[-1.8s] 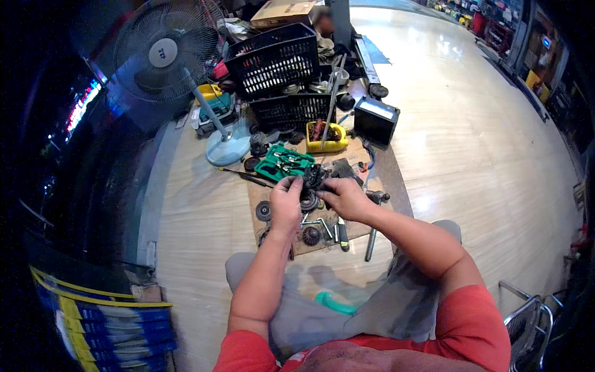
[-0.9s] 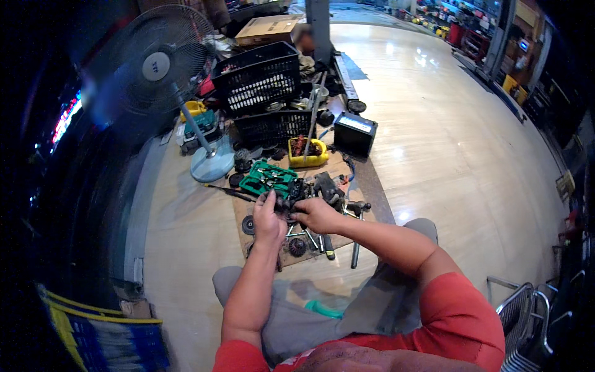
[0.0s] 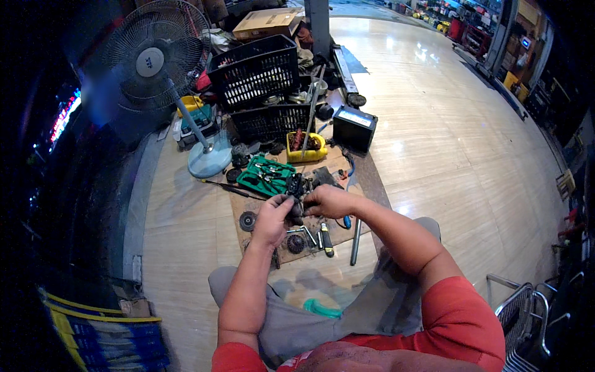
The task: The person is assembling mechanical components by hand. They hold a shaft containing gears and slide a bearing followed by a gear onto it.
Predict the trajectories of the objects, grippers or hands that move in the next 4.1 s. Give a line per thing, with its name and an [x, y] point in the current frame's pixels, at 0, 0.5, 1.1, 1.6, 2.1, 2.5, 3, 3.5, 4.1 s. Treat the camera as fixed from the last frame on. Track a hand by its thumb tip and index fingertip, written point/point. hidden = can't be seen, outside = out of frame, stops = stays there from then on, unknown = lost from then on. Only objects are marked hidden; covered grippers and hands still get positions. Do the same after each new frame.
left hand: [291, 198]/[294, 196] [309, 213]/[307, 211] [285, 197]/[289, 194] [272, 190]/[277, 187] [281, 195]/[288, 193] [301, 212]/[302, 211] [284, 196]/[289, 191] [280, 195]/[285, 191] [273, 192]/[278, 189]
right hand: [308, 215]/[309, 209] [312, 205]/[319, 201] [300, 207]/[302, 205] [295, 212]/[299, 210] [308, 218]/[307, 213] [310, 206]/[315, 200] [298, 213]/[300, 213] [295, 214]/[299, 211] [297, 220]/[293, 214]

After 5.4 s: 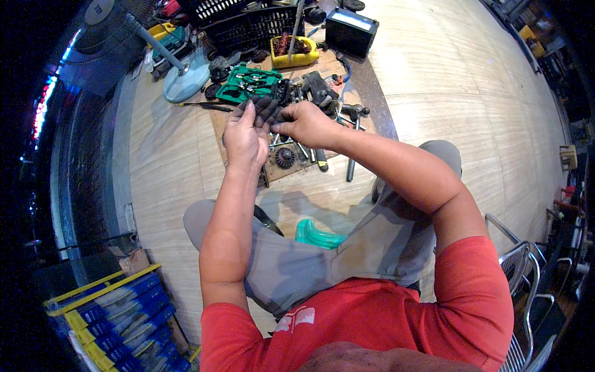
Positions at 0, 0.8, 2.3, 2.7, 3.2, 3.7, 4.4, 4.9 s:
small dark metal shaft part: [270, 120] [265, 119] [270, 120] [270, 119] [266, 119] [295, 126] [283, 114] [275, 113]
left hand: [249, 103]/[254, 98] [238, 103]/[244, 97] [252, 105]/[258, 98] [252, 105]/[256, 101] [248, 102]/[253, 98] [302, 139]/[300, 138] [277, 108]/[282, 105] [268, 106]/[271, 102]
right hand: [274, 131]/[274, 125] [274, 130]/[272, 128] [271, 130]/[276, 124] [273, 125]/[280, 123] [274, 128]/[274, 124] [303, 124]/[308, 121] [285, 120]/[285, 118] [281, 119]/[285, 113]

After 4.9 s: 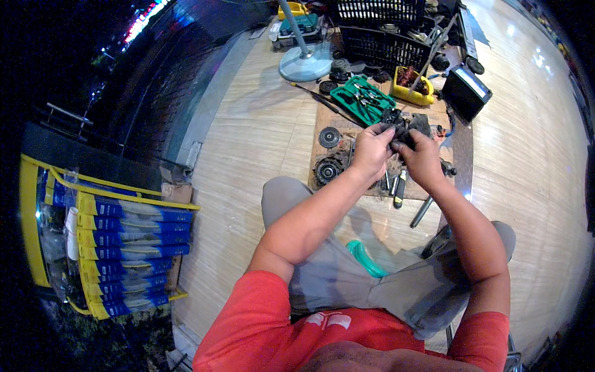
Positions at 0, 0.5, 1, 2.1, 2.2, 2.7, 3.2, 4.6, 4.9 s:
left hand: [392, 129]/[396, 127] [383, 117]/[385, 117] [368, 112]/[373, 111] [393, 152]/[394, 154] [391, 152]/[392, 150] [383, 122]/[391, 120] [377, 118]/[383, 113] [395, 140]/[400, 138] [376, 120]/[387, 118]
right hand: [398, 146]/[402, 142] [393, 144]/[401, 135] [392, 143]/[397, 134] [399, 147]/[406, 143] [399, 145]/[407, 143] [389, 151]/[389, 147] [386, 153]/[387, 147] [404, 149]/[409, 145] [390, 152]/[391, 145]

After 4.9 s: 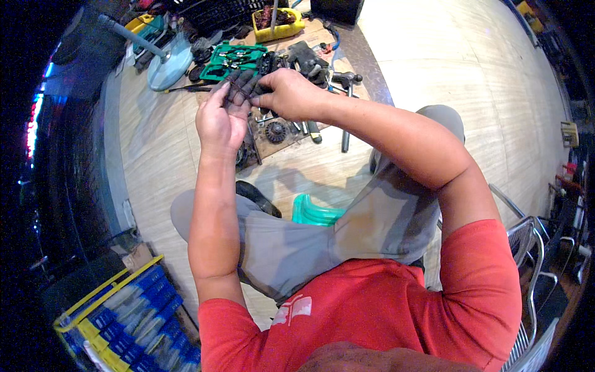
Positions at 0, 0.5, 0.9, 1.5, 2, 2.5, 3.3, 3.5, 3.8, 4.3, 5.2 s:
small dark metal shaft part: [250, 94] [247, 103] [264, 91] [245, 98] [245, 103] [245, 105] [244, 103] [251, 99] [260, 93] [245, 91] [256, 91]
left hand: [223, 83]/[234, 72] [217, 81]/[222, 74] [261, 96]/[272, 96] [224, 80]/[231, 75] [216, 83]/[224, 78] [219, 82]/[225, 77] [212, 81]/[219, 75] [231, 88]/[240, 83] [261, 104]/[267, 105] [235, 83]/[241, 79] [257, 94]/[259, 91]
right hand: [256, 103]/[256, 95] [255, 113]/[249, 104] [274, 93]/[273, 83] [250, 106]/[251, 101] [250, 114]/[245, 109] [253, 116]/[248, 109] [249, 116]/[250, 113] [261, 116]/[261, 110] [262, 88]/[267, 78] [250, 97]/[254, 88] [256, 89]/[254, 89]

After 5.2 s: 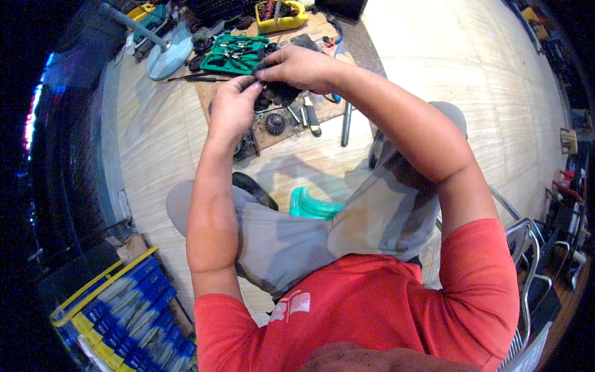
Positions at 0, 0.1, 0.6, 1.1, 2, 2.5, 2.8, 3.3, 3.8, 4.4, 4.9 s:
small dark metal shaft part: [259, 80] [260, 83] [252, 79] [256, 71] [255, 69] [253, 71] [258, 67] [259, 72] [260, 70] [267, 77] [268, 70]
left hand: [260, 83]/[262, 80] [262, 89]/[264, 83] [258, 85]/[251, 80] [258, 81]/[248, 66] [255, 78]/[249, 76] [254, 76]/[252, 76] [257, 73]/[253, 72] [262, 77]/[261, 75] [261, 76]/[262, 74] [267, 90]/[265, 87] [259, 83]/[272, 87]
right hand: [260, 78]/[257, 79] [262, 83]/[261, 81] [257, 79]/[258, 75] [263, 70]/[268, 70] [263, 65]/[264, 58] [261, 74]/[259, 65] [259, 62]/[256, 62] [258, 66]/[259, 68] [259, 64]/[260, 66] [260, 64]/[266, 69] [264, 54]/[268, 59]

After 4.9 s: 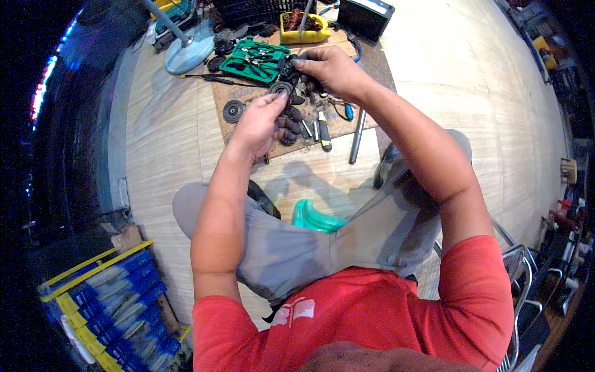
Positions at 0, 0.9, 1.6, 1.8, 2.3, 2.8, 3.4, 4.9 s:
small dark metal shaft part: [295, 82] [294, 88] [280, 86] [281, 86] [279, 87] [279, 88] [299, 103] [301, 113]
left hand: [285, 93]/[297, 99] [292, 99]/[289, 94] [278, 92]/[276, 89] [277, 92]/[275, 90] [275, 93]/[281, 94] [276, 88]/[281, 90] [290, 109]/[289, 106] [293, 119]/[293, 115]
right hand: [294, 66]/[295, 71] [289, 70]/[294, 74] [287, 87]/[289, 82] [288, 87]/[290, 82] [287, 86]/[282, 79] [284, 92]/[280, 84] [306, 108]/[303, 99] [310, 114]/[310, 107]

